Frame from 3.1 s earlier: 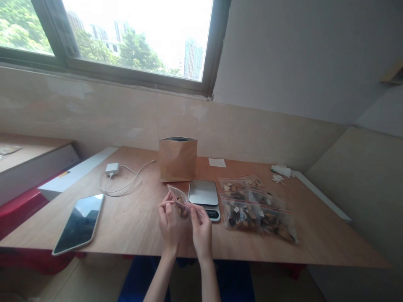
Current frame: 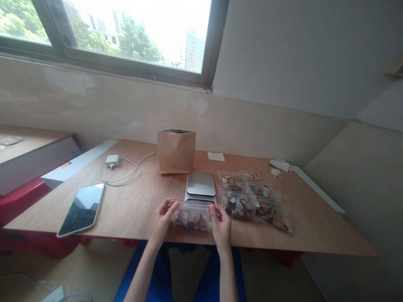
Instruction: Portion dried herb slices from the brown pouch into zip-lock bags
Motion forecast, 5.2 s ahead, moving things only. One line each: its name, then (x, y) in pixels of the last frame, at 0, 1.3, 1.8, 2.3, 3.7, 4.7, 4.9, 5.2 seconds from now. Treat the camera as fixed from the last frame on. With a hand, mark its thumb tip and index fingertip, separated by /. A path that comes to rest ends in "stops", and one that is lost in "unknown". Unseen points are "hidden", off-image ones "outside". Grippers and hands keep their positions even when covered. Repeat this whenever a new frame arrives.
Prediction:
left hand: (178, 203)/(178, 204) (180, 206)/(180, 207) (180, 207)/(183, 206) (183, 210)/(184, 210) stops
right hand: (211, 207)/(208, 207) (205, 209)/(205, 212) (205, 210)/(204, 208) (200, 210)/(198, 211) (195, 211)/(195, 211) (191, 212)/(190, 211) stops

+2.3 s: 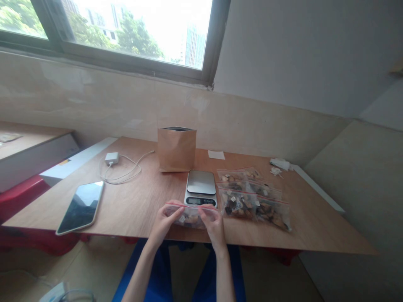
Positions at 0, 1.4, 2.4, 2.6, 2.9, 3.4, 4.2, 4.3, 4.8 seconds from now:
clear zip-lock bag of herb slices: (191, 216) (189, 218) (188, 218) (188, 218) (187, 218) (186, 217) (188, 218) (188, 217) (239, 217)
left hand: (183, 208)/(184, 209) (186, 210)/(187, 212) (188, 209)/(189, 211) (188, 209)/(188, 211) (186, 208)/(187, 209) (186, 204)/(188, 208) (167, 198)/(179, 208) (168, 198)/(180, 207) (164, 197)/(174, 202)
right hand: (200, 208)/(198, 209) (195, 209)/(195, 209) (191, 210)/(191, 209) (191, 209)/(190, 210) (191, 208)/(189, 209) (196, 204)/(190, 206) (213, 202)/(202, 209) (213, 202)/(203, 210) (263, 199)/(253, 211)

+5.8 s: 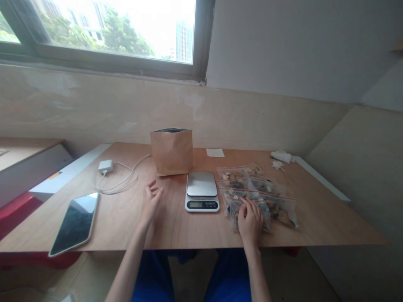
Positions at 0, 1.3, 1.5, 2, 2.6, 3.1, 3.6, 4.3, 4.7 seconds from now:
brown paper pouch: (172, 153) (172, 152) (173, 155) (173, 157) (173, 158) (172, 161) (176, 155) stops
left hand: (163, 186)/(156, 180) (167, 169)/(163, 163) (166, 171)/(163, 164) (164, 175)/(161, 169) (164, 179)/(162, 172) (167, 182)/(165, 169) (166, 183)/(165, 175) (168, 176)/(168, 180) (164, 178)/(163, 182)
right hand: (244, 205)/(241, 198) (244, 206)/(240, 199) (244, 207)/(240, 200) (244, 207)/(240, 199) (200, 167)/(194, 157) (167, 143)/(167, 145) (174, 129)/(172, 132) stops

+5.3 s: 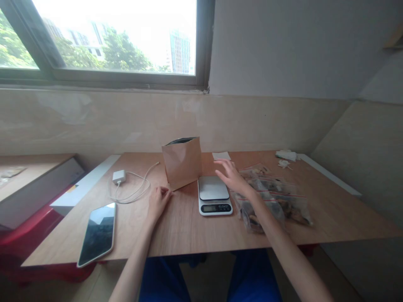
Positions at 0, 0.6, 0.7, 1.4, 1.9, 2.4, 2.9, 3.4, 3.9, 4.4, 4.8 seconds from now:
clear zip-lock bag of herb slices: (259, 216) (258, 217) (249, 206) (202, 209) (212, 210) (202, 227) (201, 215) (201, 198) (193, 187) stops
left hand: (169, 191)/(167, 192) (168, 201)/(169, 201) (180, 204)/(183, 205) (206, 209)/(208, 217) (210, 210)/(210, 221) (191, 207)/(190, 220) (184, 204)/(193, 201) (193, 184)/(201, 185) (185, 184)/(192, 183) stops
right hand: (217, 171)/(214, 164) (256, 202)/(257, 208) (252, 201)/(252, 206) (209, 213)/(205, 211) (214, 211)/(216, 217) (226, 207)/(226, 205) (213, 202)/(209, 202) (207, 189)/(202, 186) (188, 193)/(185, 180) (190, 197)/(183, 191) (188, 192)/(183, 191)

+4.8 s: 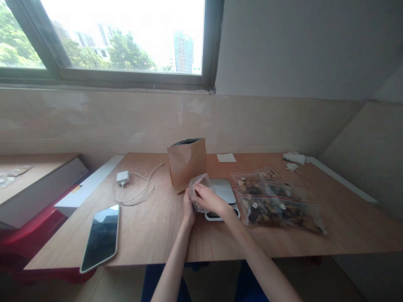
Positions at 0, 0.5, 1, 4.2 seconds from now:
right hand: (194, 196)/(189, 194) (198, 195)/(190, 196) (202, 177)/(197, 170) (195, 184)/(193, 181)

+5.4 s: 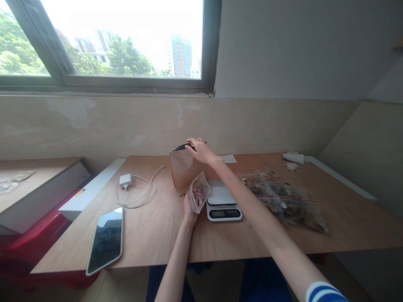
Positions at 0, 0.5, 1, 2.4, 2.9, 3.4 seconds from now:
handful of dried herb slices: hidden hidden hidden hidden (201, 187) (200, 136)
right hand: (187, 146)/(185, 142) (188, 143)/(187, 147) (192, 173)/(186, 178) unknown

